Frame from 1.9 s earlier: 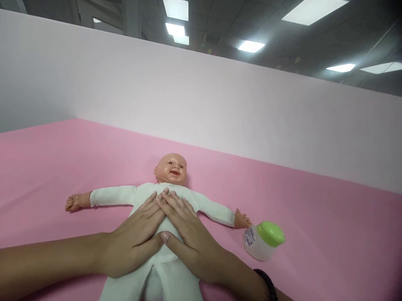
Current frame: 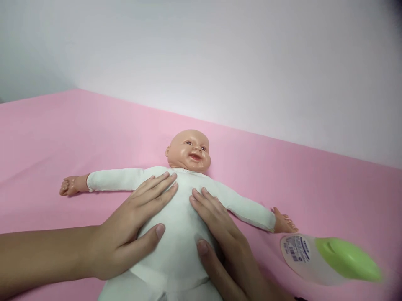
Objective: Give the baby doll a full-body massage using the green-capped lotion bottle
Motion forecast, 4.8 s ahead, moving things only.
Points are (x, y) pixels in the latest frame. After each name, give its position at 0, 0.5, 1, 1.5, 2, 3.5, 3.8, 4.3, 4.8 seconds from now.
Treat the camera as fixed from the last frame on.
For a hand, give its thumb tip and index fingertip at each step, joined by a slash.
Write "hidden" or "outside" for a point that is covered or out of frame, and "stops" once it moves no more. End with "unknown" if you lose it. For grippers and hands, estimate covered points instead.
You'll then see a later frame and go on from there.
baby doll in white outfit: (178, 222) (178, 222) (178, 222) (178, 222) (178, 222) (178, 216) (178, 211) (175, 205) (176, 201)
left hand: (160, 224)/(182, 187) (159, 227)/(189, 200) (159, 225)/(188, 197) (159, 223)/(181, 188) (156, 225)/(191, 207) (156, 189)/(165, 163) (144, 186)/(148, 162) (120, 170)/(122, 156) unknown
right hand: (198, 247)/(195, 199) (197, 250)/(187, 204) (204, 240)/(196, 206) (198, 243)/(191, 197) (204, 243)/(187, 214) (222, 195)/(220, 185) (226, 201)/(224, 186) (234, 198)/(234, 182) (241, 196)/(241, 185)

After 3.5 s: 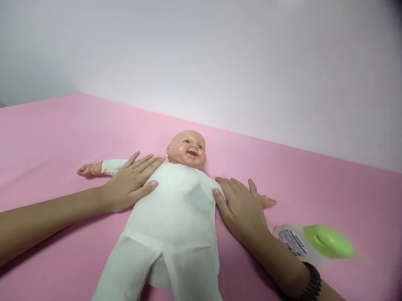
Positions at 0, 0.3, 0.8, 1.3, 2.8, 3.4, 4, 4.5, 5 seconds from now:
baby doll in white outfit: (176, 209) (175, 206) (173, 202) (174, 199) (174, 208) (176, 204) (174, 206) (175, 204) (174, 207)
left hand: (155, 182)/(164, 159) (144, 180)/(148, 159) (122, 166)/(124, 154) unknown
right hand: (216, 188)/(214, 181) (220, 194)/(218, 182) (228, 192)/(227, 179) (233, 189)/(234, 180) (217, 206)/(208, 194) (237, 177)/(243, 173) (222, 202)/(219, 183) (236, 180)/(246, 178) (224, 207)/(205, 194)

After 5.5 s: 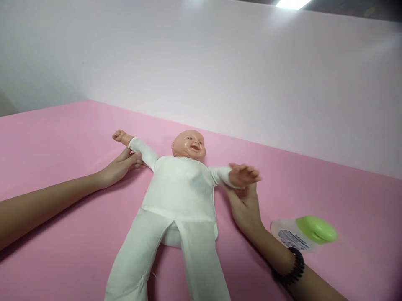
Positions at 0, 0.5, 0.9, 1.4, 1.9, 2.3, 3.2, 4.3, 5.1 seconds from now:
left hand: (143, 151)/(143, 151) (146, 159)/(146, 147) (150, 175)/(160, 162) (143, 149)/(143, 153) (151, 173)/(158, 160) (146, 157)/(149, 156) (149, 164)/(153, 157) (144, 152)/(144, 155) unknown
right hand: (224, 182)/(232, 166) (222, 188)/(227, 173) (224, 193)/(216, 178) (233, 171)/(243, 168) (225, 195)/(213, 179) (219, 184)/(222, 173) (220, 189)/(221, 173) (222, 181)/(228, 172) (219, 192)/(218, 176)

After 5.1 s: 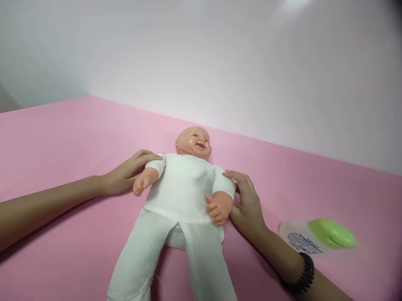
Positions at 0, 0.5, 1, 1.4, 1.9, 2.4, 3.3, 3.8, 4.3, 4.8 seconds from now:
right hand: (225, 191)/(224, 175) (224, 186)/(231, 171) (227, 192)/(225, 175) (219, 191)/(225, 174) (217, 190)/(225, 174) (215, 193)/(224, 175) (215, 191)/(224, 176) (223, 192)/(223, 177) (223, 188)/(227, 174) (232, 175)/(227, 179)

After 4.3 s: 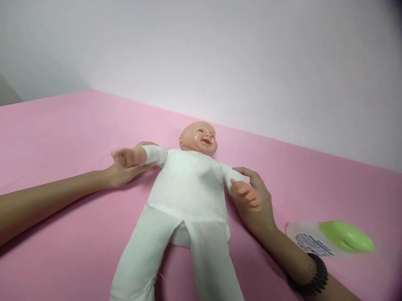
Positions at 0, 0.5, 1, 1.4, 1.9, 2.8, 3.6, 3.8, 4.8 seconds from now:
left hand: (153, 163)/(157, 155) (150, 146)/(148, 153) (150, 147)/(149, 153) (153, 149)/(152, 156) (153, 151)/(154, 157) (154, 152)/(154, 157) (154, 153)/(154, 159) (155, 155)/(156, 161) (155, 157)/(158, 161)
right hand: (228, 186)/(232, 171) (240, 173)/(233, 177) (237, 175)/(233, 176) (233, 178)/(231, 177) (232, 178)/(231, 175) stops

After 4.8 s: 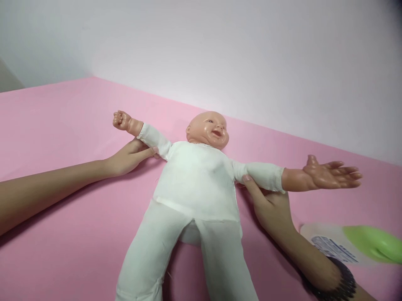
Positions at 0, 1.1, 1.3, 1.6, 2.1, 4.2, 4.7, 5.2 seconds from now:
left hand: (161, 149)/(164, 153) (162, 148)/(164, 153) (161, 149)/(163, 153) (159, 150)/(162, 152) (161, 148)/(163, 151) (147, 131)/(164, 141) (157, 186)/(171, 152) (146, 127)/(140, 128)

